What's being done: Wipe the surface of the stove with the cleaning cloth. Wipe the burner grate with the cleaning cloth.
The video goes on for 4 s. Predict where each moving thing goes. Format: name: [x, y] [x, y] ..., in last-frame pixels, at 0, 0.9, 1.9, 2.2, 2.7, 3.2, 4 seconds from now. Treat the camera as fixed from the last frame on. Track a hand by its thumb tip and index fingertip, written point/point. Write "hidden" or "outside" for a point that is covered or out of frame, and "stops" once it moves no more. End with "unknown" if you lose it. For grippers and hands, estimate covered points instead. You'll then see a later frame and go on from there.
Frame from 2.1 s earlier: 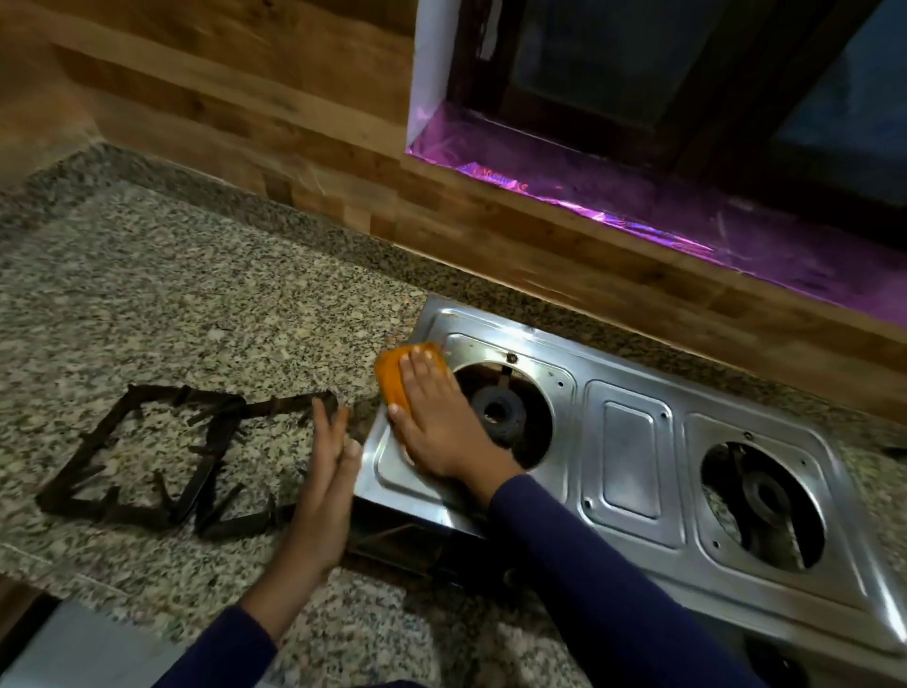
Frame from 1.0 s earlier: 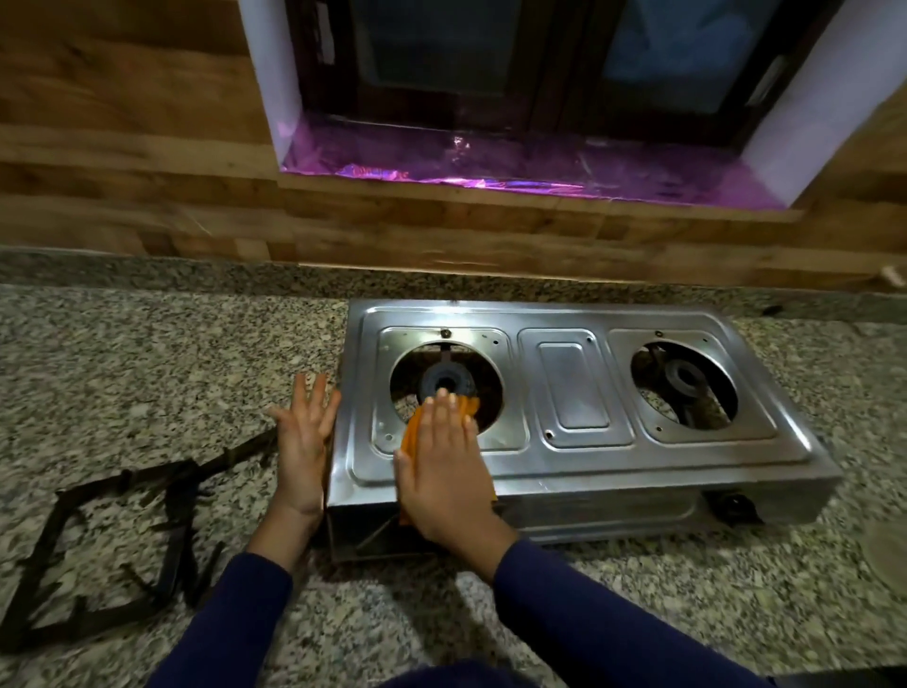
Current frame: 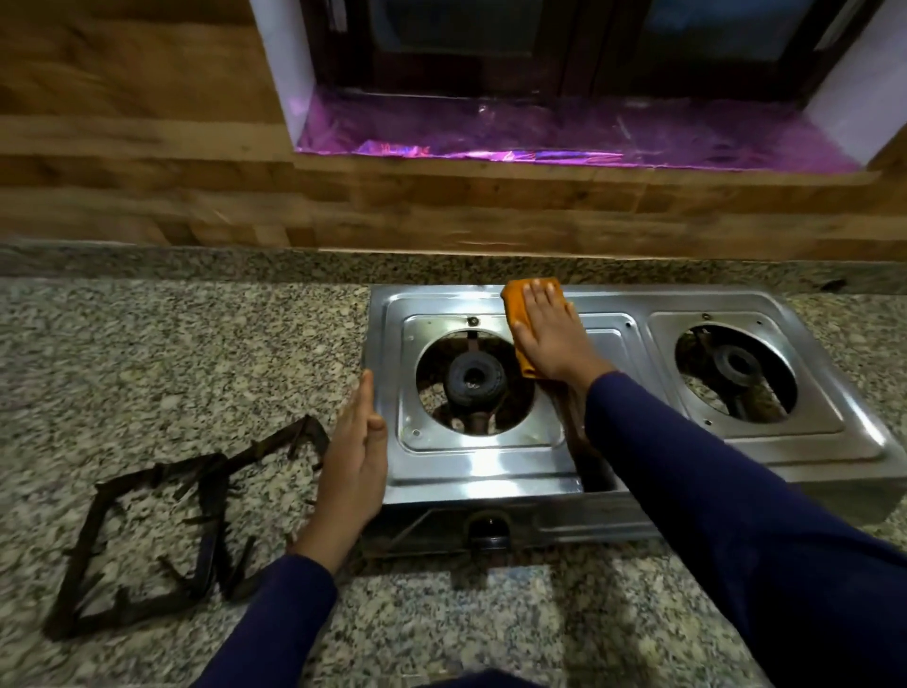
orange cleaning cloth: [524, 312] [381, 398] [264, 532] [245, 508] [151, 510] [234, 461] [425, 472]
black square burner grate: [139, 545] [139, 545] [104, 553] [63, 555] [32, 541] [92, 487] [420, 409]
left hand: [378, 407]/[368, 369] [303, 465]/[312, 416] [220, 528]/[188, 514] [192, 523]/[157, 528] [47, 528]/[51, 520] [73, 446]/[108, 478] [357, 372]/[384, 412]
right hand: [517, 321]/[532, 287] [376, 424]/[383, 379] [263, 517]/[253, 501] [242, 497]/[242, 475] [141, 479]/[125, 495] [232, 406]/[248, 431] [409, 546]/[399, 491]

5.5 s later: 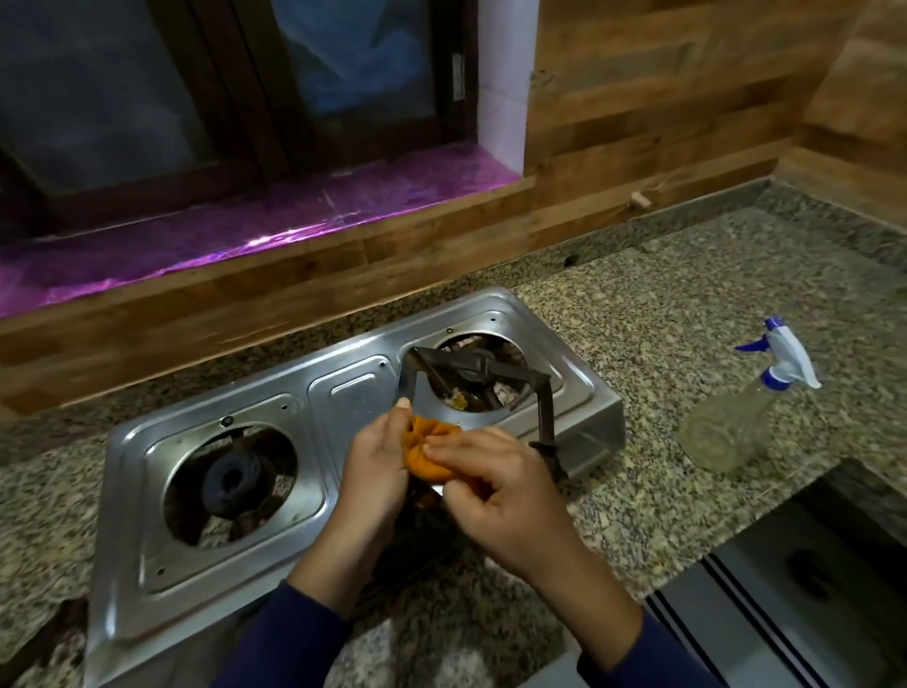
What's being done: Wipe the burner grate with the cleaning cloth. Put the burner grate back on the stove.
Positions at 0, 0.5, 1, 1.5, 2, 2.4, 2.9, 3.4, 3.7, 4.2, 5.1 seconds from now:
orange cleaning cloth: [429, 450] [566, 470] [591, 561] [591, 561] [591, 561] [591, 561] [591, 561] [586, 546] [534, 527] outside outside
black square burner grate: [479, 418] [452, 424] [454, 434] [476, 364] [466, 356] [470, 365] [475, 371] [486, 365] stops
black square burner grate: [43, 645] [43, 645] [43, 645] [43, 645] [43, 645] [43, 645] [43, 645] [43, 645] [43, 645] outside outside
left hand: [407, 396]/[438, 432] [379, 388]/[404, 421] [378, 409]/[407, 439] [450, 384]/[449, 371] [451, 380]/[409, 349] [455, 395]/[445, 404] [466, 411]/[455, 425] [491, 472]/[483, 452] [357, 510]/[353, 494] outside outside
right hand: [455, 468]/[426, 438] [586, 427]/[565, 413] [562, 460]/[567, 438] [528, 366]/[522, 375] [512, 346]/[508, 355] [511, 357]/[513, 365] [520, 373]/[525, 360] [585, 531]/[616, 518] [572, 509]/[564, 491] outside outside

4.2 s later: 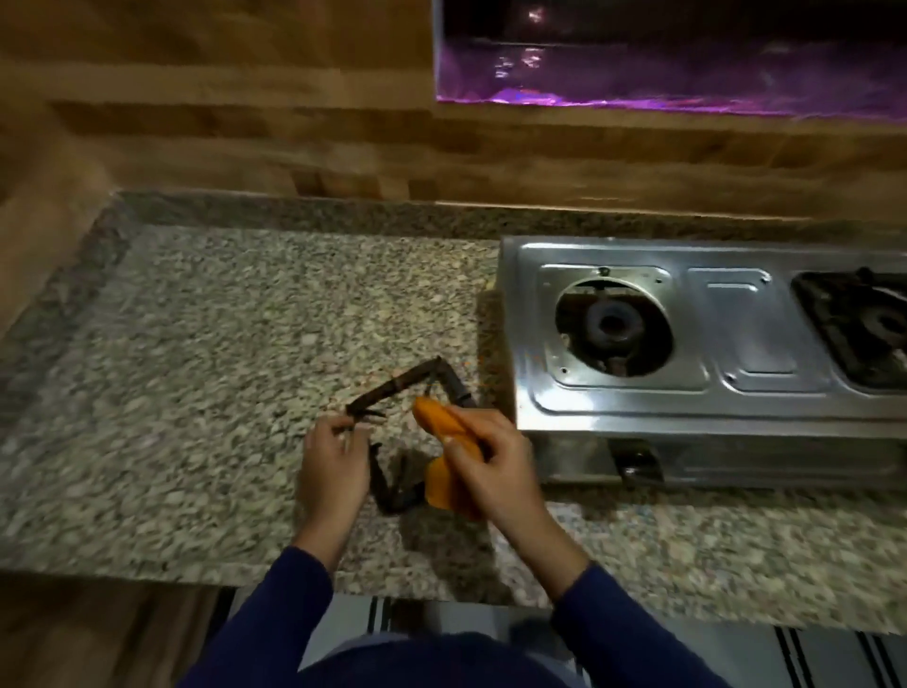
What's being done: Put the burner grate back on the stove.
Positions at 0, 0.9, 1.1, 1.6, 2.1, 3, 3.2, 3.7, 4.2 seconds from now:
orange cleaning cloth: [446, 454] [431, 420] [452, 384] [527, 292] [708, 295] outside [872, 265] [887, 467] [805, 568]
black square burner grate: [408, 433] [339, 422] [291, 397] [271, 384] [669, 442] outside outside outside outside
left hand: [358, 419]/[354, 422] [305, 415]/[324, 438] [262, 395]/[280, 417] [289, 311]/[306, 361] [543, 330]/[533, 394] [894, 353]/[813, 416] outside/[847, 394] [809, 331]/[784, 406] [690, 372]/[705, 413]
right hand: [449, 436]/[445, 403] [448, 462]/[426, 420] [470, 398]/[457, 371] [526, 266]/[533, 228] [690, 352]/[681, 295] outside outside outside [879, 522]/[872, 508]

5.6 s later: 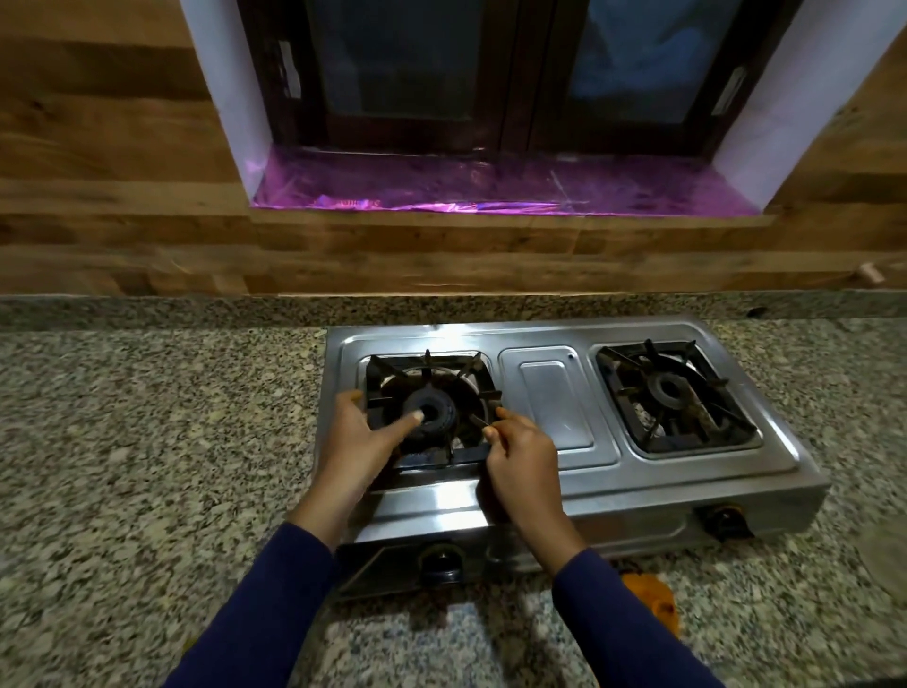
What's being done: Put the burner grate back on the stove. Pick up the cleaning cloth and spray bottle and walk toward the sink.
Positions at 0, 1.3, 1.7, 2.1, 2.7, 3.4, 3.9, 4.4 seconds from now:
orange cleaning cloth: [652, 600] [652, 600] [652, 600] [652, 600] [636, 632] outside outside outside
left hand: [423, 410]/[374, 399] [395, 452]/[386, 452] [385, 454]/[380, 449] [378, 458]/[377, 452] [592, 640]/[603, 620] outside outside outside
right hand: [494, 435]/[488, 440] [486, 446]/[481, 449] [478, 445]/[478, 451] [479, 454]/[478, 442] [639, 608]/[680, 624] outside outside outside

